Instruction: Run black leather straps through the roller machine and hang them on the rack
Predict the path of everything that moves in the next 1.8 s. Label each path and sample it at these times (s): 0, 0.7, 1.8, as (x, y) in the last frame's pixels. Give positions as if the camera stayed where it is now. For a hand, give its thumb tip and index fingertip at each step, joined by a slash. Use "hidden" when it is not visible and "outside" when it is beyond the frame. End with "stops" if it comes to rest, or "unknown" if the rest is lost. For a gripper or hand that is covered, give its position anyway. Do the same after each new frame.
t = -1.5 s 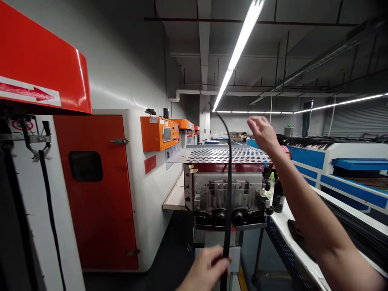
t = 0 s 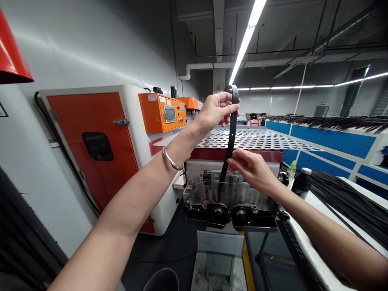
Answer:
black leather strap: (234, 117) (235, 130) (232, 168)
left hand: (242, 105)/(242, 103) (241, 117)/(241, 116) outside/(213, 283)
right hand: (230, 161)/(235, 167) (233, 168)/(238, 173) (231, 242)/(230, 240)

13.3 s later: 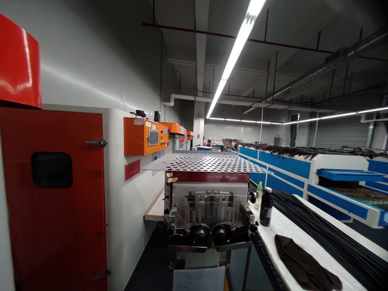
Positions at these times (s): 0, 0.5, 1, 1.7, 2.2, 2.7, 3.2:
black leather strap: hidden hidden (218, 198) (215, 146) (213, 159) (216, 174) (218, 189)

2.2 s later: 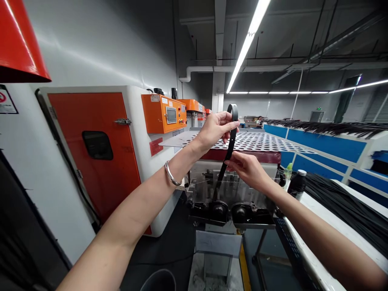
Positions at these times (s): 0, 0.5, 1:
black leather strap: (233, 133) (236, 151) (237, 169)
left hand: (241, 124)/(240, 125) (244, 137)/(238, 138) (228, 172)/(227, 166)
right hand: (227, 162)/(235, 169) (234, 172)/(239, 175) (240, 244)/(244, 251)

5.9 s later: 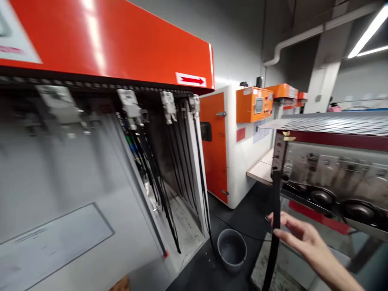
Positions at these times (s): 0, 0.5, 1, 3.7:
black leather strap: (276, 233) (195, 180) (178, 176) hidden
right hand: (275, 232)/(277, 229) (195, 163)/(199, 163) (176, 173)/(182, 175) unknown

